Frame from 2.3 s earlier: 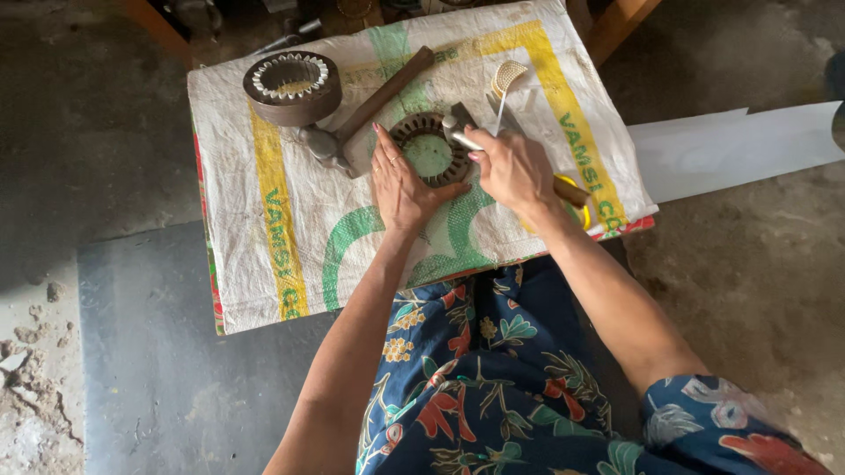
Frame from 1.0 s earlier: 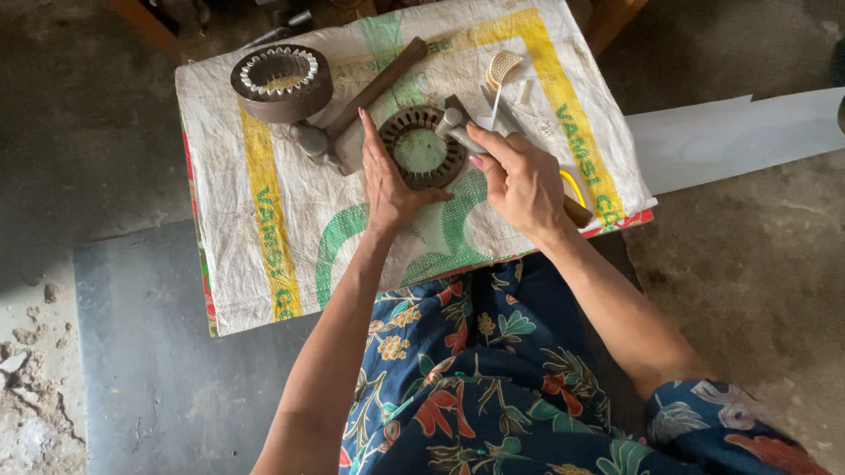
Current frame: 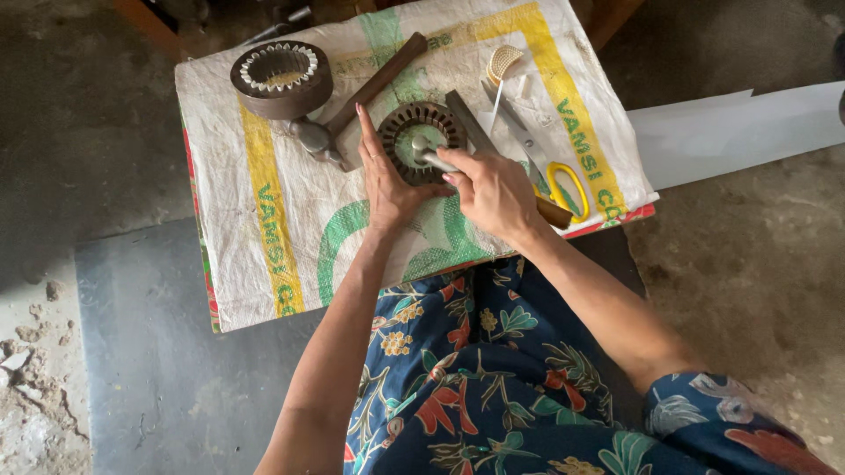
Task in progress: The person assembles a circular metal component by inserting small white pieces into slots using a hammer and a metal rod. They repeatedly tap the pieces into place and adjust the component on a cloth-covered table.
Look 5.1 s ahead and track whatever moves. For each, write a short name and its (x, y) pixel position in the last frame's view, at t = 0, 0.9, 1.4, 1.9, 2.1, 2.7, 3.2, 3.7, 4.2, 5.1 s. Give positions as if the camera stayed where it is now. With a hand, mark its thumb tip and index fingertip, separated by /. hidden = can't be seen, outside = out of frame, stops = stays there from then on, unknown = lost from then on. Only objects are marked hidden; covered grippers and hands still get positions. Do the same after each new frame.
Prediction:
small hammer with light wooden handle: (486, 183) (467, 187) (459, 173) (454, 159) (474, 129) (517, 128) (510, 131) (502, 126) (476, 144) (493, 141)
brown slotted stator ring: (421, 144) (425, 150) (425, 147) (425, 149) (425, 148) (425, 111) (421, 139) stops
left hand: (451, 189)/(352, 108) (436, 174)/(351, 110) (429, 169)/(356, 113) (437, 168)/(353, 116) (456, 192)/(369, 123) (414, 120)/(411, 129) (361, 130)/(391, 133) (427, 151)/(365, 116) (449, 189)/(346, 116) (449, 189)/(349, 114)
right hand: (453, 175)/(441, 150) (431, 178)/(421, 158) (423, 167)/(414, 148) (425, 153)/(415, 133) (454, 114)/(454, 94) (499, 105)/(499, 95) (494, 109)/(494, 103) (488, 119)/(488, 97) (458, 137)/(446, 110) (484, 135)/(473, 108)

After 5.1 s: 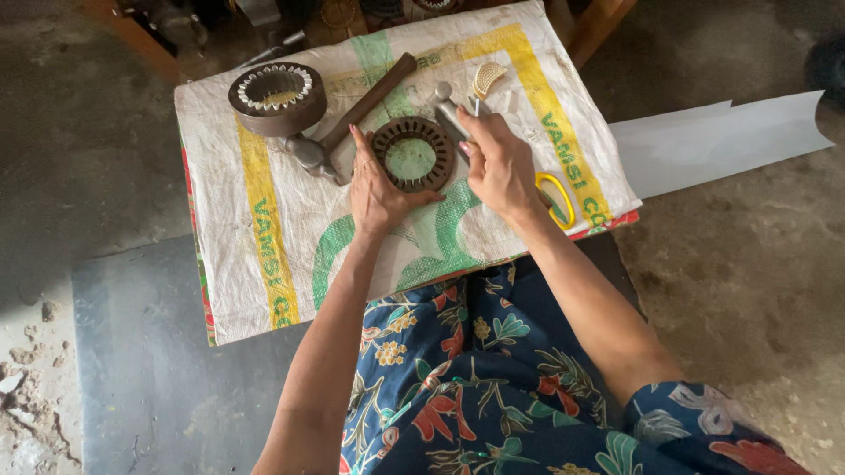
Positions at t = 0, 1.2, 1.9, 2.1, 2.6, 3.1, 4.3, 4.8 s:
small hammer with light wooden handle: (483, 152) (491, 179) (472, 196) (467, 193) (455, 188) (445, 171) (446, 155) (445, 154)
right hand: (474, 146)/(463, 120) (473, 172)/(457, 146) (452, 198)/(432, 169) (445, 191)/(427, 164) (432, 186)/(416, 159) (425, 170)/(409, 142) (423, 151)/(410, 129) (421, 151)/(408, 131)

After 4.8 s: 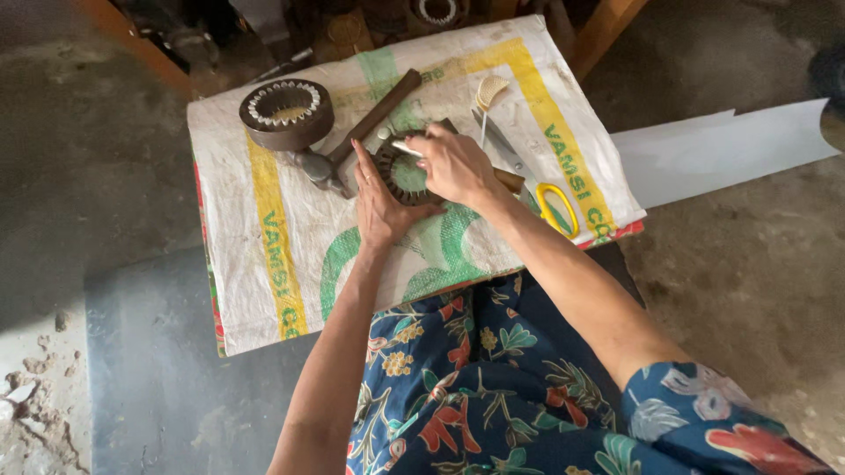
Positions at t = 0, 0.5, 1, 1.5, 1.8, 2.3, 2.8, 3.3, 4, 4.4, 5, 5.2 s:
small hammer with light wooden handle: (446, 160) (459, 139) (492, 114) (465, 115) stops
brown slotted stator ring: (415, 168) (414, 164) (417, 163) (418, 164) (418, 168) (425, 154) (404, 122) (406, 117) (411, 127) (413, 135) stops
left hand: (442, 205)/(345, 136) (442, 207)/(347, 139) (438, 195)/(351, 138) (400, 171)/(360, 135) (401, 162)/(370, 143) (414, 138)/(403, 104) (404, 110)/(411, 79) (418, 125)/(394, 102) (414, 132)/(411, 110) (419, 139)/(421, 115) (367, 129)/(358, 125) (342, 173)/(286, 164)
right hand: (423, 157)/(410, 138) (439, 138)/(429, 119) (478, 100)/(468, 87) (463, 91)/(453, 84) (459, 146)/(457, 132) (466, 163)/(469, 127) (463, 170)/(469, 127) (469, 166)/(466, 133) (459, 160)/(463, 131) (443, 152)/(466, 113) (435, 126)/(457, 115) (435, 127)/(458, 113)

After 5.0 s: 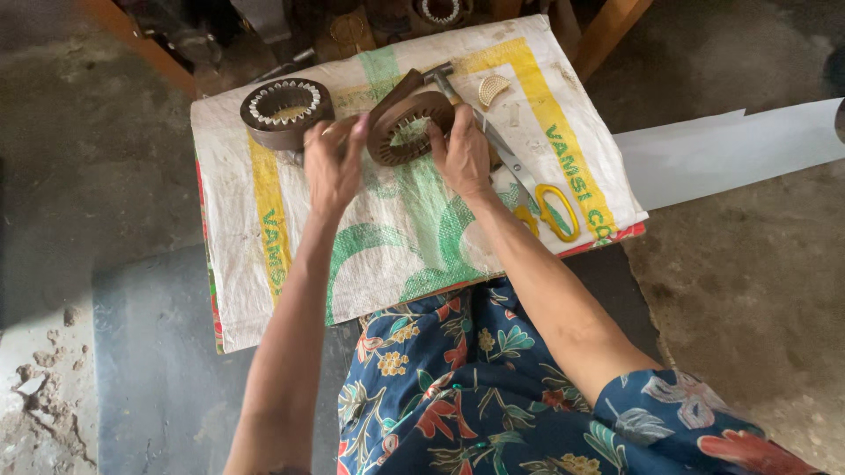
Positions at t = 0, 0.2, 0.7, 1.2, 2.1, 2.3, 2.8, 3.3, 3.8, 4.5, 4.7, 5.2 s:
small hammer with light wooden handle: (461, 107) (461, 107) (461, 107) (461, 107) (461, 107) (461, 107) (461, 107) (461, 107) (461, 107) (461, 109) (462, 110) (484, 96)
brown slotted stator ring: (411, 129) (414, 130) (410, 130) (410, 130) (412, 132) (412, 127) (403, 129) (395, 125) (402, 122) (390, 127) stops
large ball-peen hammer with dark handle: (368, 121) (368, 121) (360, 131) (359, 133) (363, 144) (364, 152) (364, 160) (367, 155) (371, 133) stops
left hand: (364, 127)/(356, 123) (340, 171)/(286, 161) (338, 182)/(293, 156) (343, 186)/(297, 159) (348, 179)/(318, 167) (358, 184)/(323, 166) (369, 189)/(330, 161) (367, 190)/(327, 159) (397, 159)/(350, 124) (381, 158)/(361, 142) (382, 155)/(359, 146) (380, 160)/(356, 156)
right hand: (432, 124)/(454, 113) (432, 125)/(454, 111) (429, 122)/(452, 110) (429, 122)/(453, 113) (433, 124)/(456, 114) (431, 120)/(455, 110) (422, 116)/(444, 96) (411, 108)/(433, 89) (418, 110)/(438, 92) (462, 131)/(479, 113) (472, 131)/(482, 117) (489, 113)/(501, 101)

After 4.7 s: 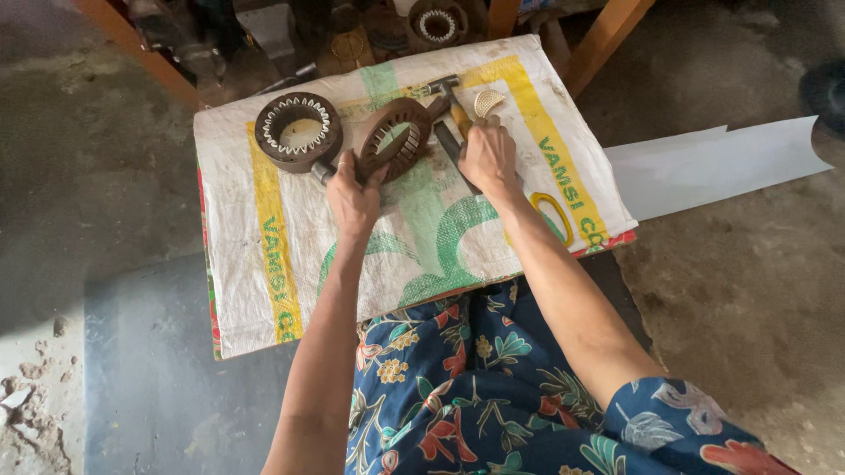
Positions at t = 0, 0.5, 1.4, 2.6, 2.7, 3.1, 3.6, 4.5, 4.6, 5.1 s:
small hammer with light wooden handle: (465, 127) (487, 115) (451, 171) (454, 163) stops
left hand: (384, 169)/(363, 160) (383, 174)/(359, 170) (384, 168)/(355, 147) (386, 165)/(363, 149) (382, 164)/(363, 150) (405, 175)/(364, 136) (465, 222)/(454, 210) (439, 192)/(444, 186) (436, 191)/(442, 185) (430, 188)/(437, 192)
right hand: (473, 146)/(483, 133) (491, 130)/(502, 118) (466, 197)/(475, 176) (464, 185)/(481, 173) (464, 185)/(481, 173) (467, 184)/(482, 173) (539, 141)/(543, 138) (482, 140)/(492, 141) (487, 134)/(493, 137) (490, 125)/(497, 136)

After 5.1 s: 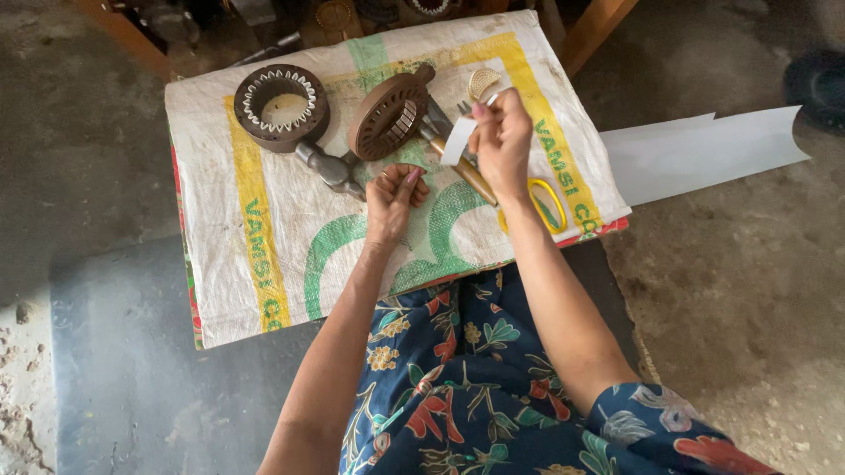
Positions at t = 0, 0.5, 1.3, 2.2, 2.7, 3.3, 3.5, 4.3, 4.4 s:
long white paper strip: (461, 137) (429, 165) (414, 166) (420, 149) stops
small white paper piece: hidden hidden hidden (492, 160) (479, 145) (440, 172) (439, 176) (431, 174) (434, 170)
left hand: (416, 171)/(423, 175) (434, 180)/(426, 156) (408, 165)/(407, 167) (420, 176)/(403, 147) (438, 178)/(421, 158) (433, 170)/(425, 170) (436, 172)/(425, 173) stops
right hand: (479, 106)/(486, 118) (437, 147)/(439, 151) (464, 149)/(462, 142) (489, 164)/(482, 152) (491, 154)/(489, 150) (444, 185)/(447, 169) (443, 189)/(444, 179) (443, 171)/(439, 168) (444, 169)/(437, 166)

